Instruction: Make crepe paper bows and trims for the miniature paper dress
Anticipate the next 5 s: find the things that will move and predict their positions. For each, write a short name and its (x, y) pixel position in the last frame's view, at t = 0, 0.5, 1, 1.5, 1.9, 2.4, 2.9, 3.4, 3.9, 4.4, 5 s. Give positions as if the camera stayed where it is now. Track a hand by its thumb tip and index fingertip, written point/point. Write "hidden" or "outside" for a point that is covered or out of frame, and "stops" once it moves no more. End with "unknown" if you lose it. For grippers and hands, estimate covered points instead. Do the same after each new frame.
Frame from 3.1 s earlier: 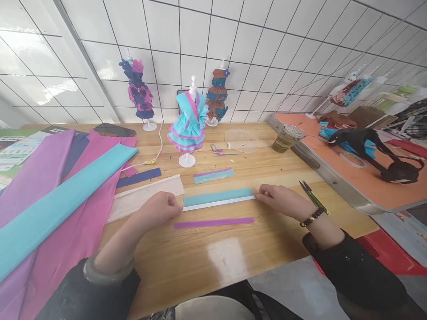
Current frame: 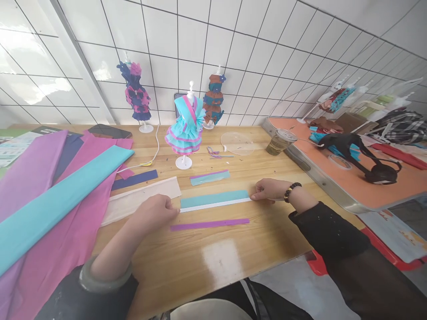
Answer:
left hand: (177, 211)/(167, 215) (176, 211)/(168, 214) (178, 209)/(168, 216) (175, 210)/(168, 216) (172, 212)/(163, 220) (188, 210)/(180, 220) (175, 194)/(176, 200) (181, 208)/(181, 210) (178, 213)/(175, 220) (170, 213)/(169, 219) (172, 203)/(166, 207)
right hand: (252, 198)/(261, 199) (257, 196)/(261, 194) (251, 215)/(245, 202) (212, 221)/(209, 205) (180, 232)/(174, 214) (188, 218)/(187, 213) (194, 209)/(191, 214) (194, 211)/(190, 218) (190, 210)/(186, 216) (196, 209)/(194, 216) (193, 210)/(195, 216)

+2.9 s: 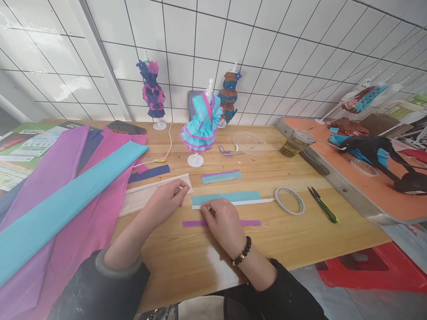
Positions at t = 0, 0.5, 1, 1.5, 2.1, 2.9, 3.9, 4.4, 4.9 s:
white double-sided tape strip with backing: (234, 204) (234, 204) (233, 204) (235, 203) (235, 203) (235, 203) (226, 203) (254, 199) (295, 196)
left hand: (189, 190)/(189, 196) (194, 204)/(193, 207) (190, 209)/(188, 216) (183, 208)/(181, 214) (184, 199)/(178, 203) (181, 197)/(184, 200) (184, 204)/(188, 196) stops
right hand: (206, 206)/(202, 211) (206, 208)/(202, 214) (202, 207)/(198, 213) (207, 206)/(205, 213) (204, 207)/(207, 214) (205, 207)/(207, 214) (223, 202)/(225, 209) (279, 197)/(281, 203) (333, 196)/(336, 202)

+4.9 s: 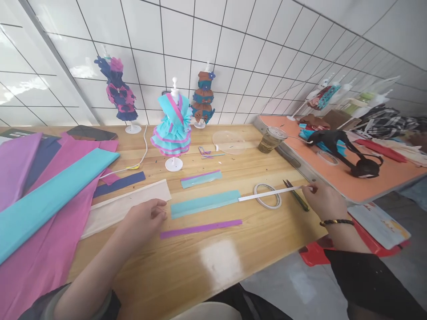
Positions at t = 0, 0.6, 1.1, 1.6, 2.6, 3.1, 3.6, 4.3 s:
narrow purple crepe paper strip: (202, 228) (202, 228) (202, 228) (203, 228) (201, 231) (204, 221) (192, 219) (190, 217)
left hand: (163, 213)/(166, 207) (165, 212)/(166, 208) (167, 213)/(168, 209) (156, 209)/(155, 210) (163, 231)/(167, 236) (168, 223)/(168, 230) (171, 221)/(174, 226) (167, 216)/(174, 206)
right hand: (304, 187)/(307, 193) (313, 191)/(315, 190) (239, 211)/(230, 207) (235, 220)/(229, 218) (221, 230)/(215, 228) (220, 217)/(217, 224) (197, 215)/(196, 219) (194, 212)/(195, 218)

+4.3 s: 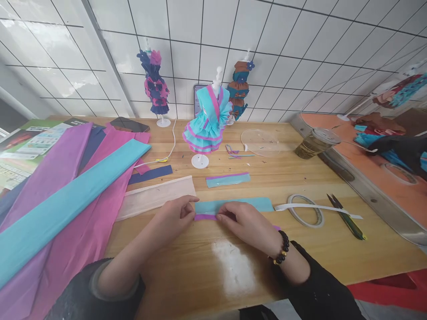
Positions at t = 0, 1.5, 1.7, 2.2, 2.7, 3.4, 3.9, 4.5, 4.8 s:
left hand: (192, 213)/(199, 204) (193, 213)/(196, 209) (193, 213)/(196, 212) (193, 215)/(197, 214) (192, 215)/(195, 219) (192, 217)/(193, 220) (192, 214)/(190, 221) (192, 214)/(190, 219) (190, 212)/(191, 212)

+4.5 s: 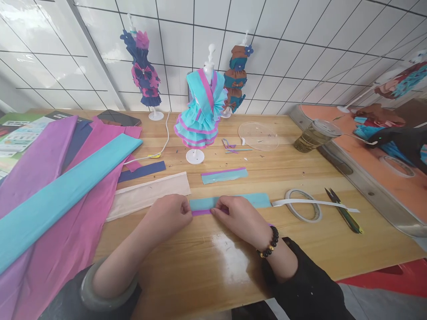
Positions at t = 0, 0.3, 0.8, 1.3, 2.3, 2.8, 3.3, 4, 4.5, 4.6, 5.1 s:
narrow purple crepe paper strip: (206, 212) (206, 212) (210, 212) (212, 212) (229, 205) (233, 208) (236, 208) (238, 208) stops
left hand: (186, 213)/(183, 219) (184, 211)/(185, 210) (202, 215)/(209, 208) (205, 211)/(214, 201) (206, 212)/(214, 201) (207, 212)/(215, 203) (212, 215)/(216, 207) (213, 215)/(218, 208) (221, 221)/(225, 211) (226, 225)/(226, 211) (229, 226)/(227, 209)
right hand: (215, 209)/(221, 216) (216, 209)/(221, 216) (216, 209)/(220, 216) (217, 208)/(220, 216) (243, 185)/(246, 193) (261, 201)/(259, 198) (269, 203)/(268, 194) (270, 202)/(271, 192) stops

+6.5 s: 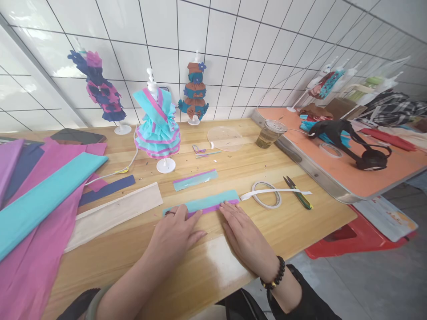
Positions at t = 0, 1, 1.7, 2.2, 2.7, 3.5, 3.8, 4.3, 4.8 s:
left hand: (201, 231)/(200, 214) (200, 231)/(200, 213) (179, 221)/(182, 226) (154, 207)/(160, 204) (166, 216)/(166, 207) stops
right hand: (228, 225)/(217, 209) (229, 222)/(228, 205) (208, 233)/(201, 214) (177, 247)/(170, 229) (182, 245)/(176, 225) (228, 223)/(228, 205) (229, 223)/(229, 205) (262, 217)/(258, 206) (297, 201)/(294, 199)

